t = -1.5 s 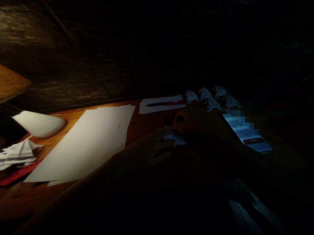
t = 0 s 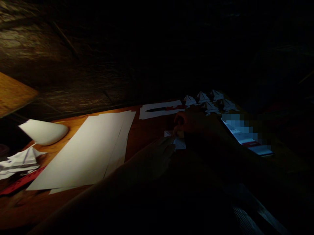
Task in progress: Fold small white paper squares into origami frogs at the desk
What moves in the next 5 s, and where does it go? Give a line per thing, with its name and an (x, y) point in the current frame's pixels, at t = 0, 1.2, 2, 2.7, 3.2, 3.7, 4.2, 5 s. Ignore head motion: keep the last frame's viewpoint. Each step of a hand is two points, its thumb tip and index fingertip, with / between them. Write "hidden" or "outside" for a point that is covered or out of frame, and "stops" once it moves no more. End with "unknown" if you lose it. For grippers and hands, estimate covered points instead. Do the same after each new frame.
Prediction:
small folded white paper frog: (177, 141) (176, 141) (176, 141) (176, 141) (175, 141) (176, 141) (176, 141) (168, 144)
left hand: (167, 158)/(177, 148) (168, 159)/(179, 149) (168, 158)/(177, 150) (169, 156)/(176, 149) (169, 157)/(175, 149) (169, 156)/(176, 150) (169, 156)/(175, 150) (163, 145)/(167, 144)
right hand: (175, 128)/(175, 123) (176, 129)/(175, 128) (176, 130)/(175, 128) (173, 132)/(175, 128) (174, 131)/(175, 128) (176, 126)/(174, 125) (174, 127)/(175, 125) (176, 135)/(173, 134)

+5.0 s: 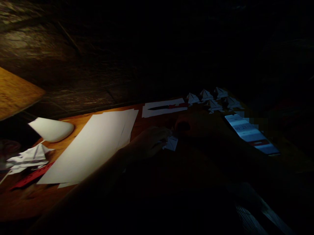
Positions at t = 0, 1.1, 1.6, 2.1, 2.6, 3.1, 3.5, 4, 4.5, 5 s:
right hand: (179, 133)/(176, 132) (177, 135)/(174, 133) (180, 136)/(178, 138) (180, 137)/(177, 138) (181, 137)/(178, 140) (182, 136)/(178, 139) (183, 137)/(179, 139) (183, 138)/(178, 141) (184, 134)/(176, 136) (183, 138)/(178, 140)

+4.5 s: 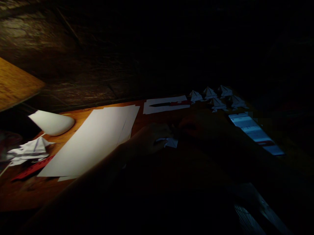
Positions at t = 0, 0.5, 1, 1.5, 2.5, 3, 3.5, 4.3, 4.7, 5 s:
right hand: (186, 132)/(178, 134) (184, 136)/(180, 138) (184, 136)/(180, 137) (184, 135)/(179, 137) (186, 137)/(182, 142) (183, 135)/(184, 138) (183, 132)/(180, 133) (186, 131)/(182, 134) (183, 131)/(179, 131) (184, 132)/(181, 134)

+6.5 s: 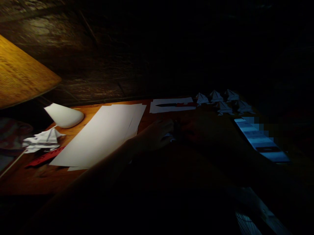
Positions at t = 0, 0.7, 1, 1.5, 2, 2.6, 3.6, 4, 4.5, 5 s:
left hand: (171, 138)/(172, 136) (171, 138)/(173, 135) (171, 137)/(173, 134) (170, 138)/(173, 134) (170, 138)/(172, 134) (170, 139)/(173, 133) (171, 139)/(174, 127) (171, 138)/(170, 133) (170, 140)/(174, 126) (167, 140)/(174, 125)
right hand: (185, 134)/(184, 137) (185, 133)/(184, 136) (186, 133)/(183, 136) (186, 133)/(182, 135) (186, 133)/(182, 134) (186, 133)/(183, 135) (184, 135)/(175, 133) (184, 136)/(177, 136) (184, 133)/(176, 132) (187, 120)/(182, 119)

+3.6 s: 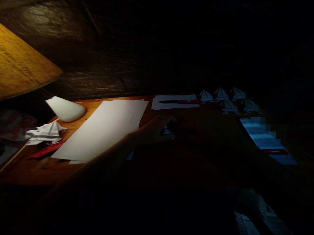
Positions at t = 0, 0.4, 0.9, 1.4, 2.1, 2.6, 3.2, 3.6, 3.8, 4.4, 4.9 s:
small folded white paper frog: (169, 131) (169, 133) (172, 132) (174, 130) (177, 125) (175, 117) (181, 131) (181, 130) (181, 130) (180, 132) (177, 136)
left hand: (172, 136)/(176, 124) (173, 136)/(172, 131) (171, 138)/(176, 123) (169, 137)/(176, 123) (168, 126)/(175, 122) (167, 114)/(168, 116) (173, 139)/(186, 127) (174, 145)/(184, 126) (175, 146)/(185, 128) (174, 142)/(183, 132) (173, 144)/(183, 134)
right hand: (186, 133)/(177, 131) (186, 134)/(178, 134) (186, 131)/(178, 130) (190, 117)/(184, 117) (192, 123)/(179, 118) (183, 120)/(179, 114) (187, 121)/(185, 114) (187, 121)/(186, 114) (186, 122)/(186, 114) (186, 121)/(185, 122) (184, 129)/(176, 123)

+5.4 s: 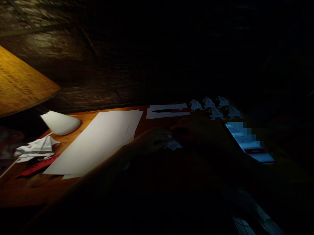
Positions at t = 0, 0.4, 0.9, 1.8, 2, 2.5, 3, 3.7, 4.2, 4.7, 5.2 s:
small folded white paper frog: (173, 143) (172, 143) (170, 141) (170, 141) (170, 142) (169, 138) (168, 140) (169, 140) (167, 140) stops
left hand: (166, 143)/(174, 143) (167, 144)/(173, 140) (165, 141)/(168, 140) (166, 143)/(171, 143) (165, 144)/(171, 142) (165, 146)/(167, 145) (168, 142)/(168, 143) (167, 142)/(171, 144) (165, 146)/(175, 144) (165, 147)/(172, 144) (161, 147)/(172, 146)
right hand: (177, 136)/(170, 132) (176, 136)/(168, 134) (176, 135)/(169, 136) (177, 137)/(172, 140) (178, 138)/(172, 141) (177, 145)/(173, 141) (176, 139)/(172, 139) (177, 136)/(174, 136) (177, 139)/(172, 139) (177, 140)/(172, 141) (176, 142)/(173, 142)

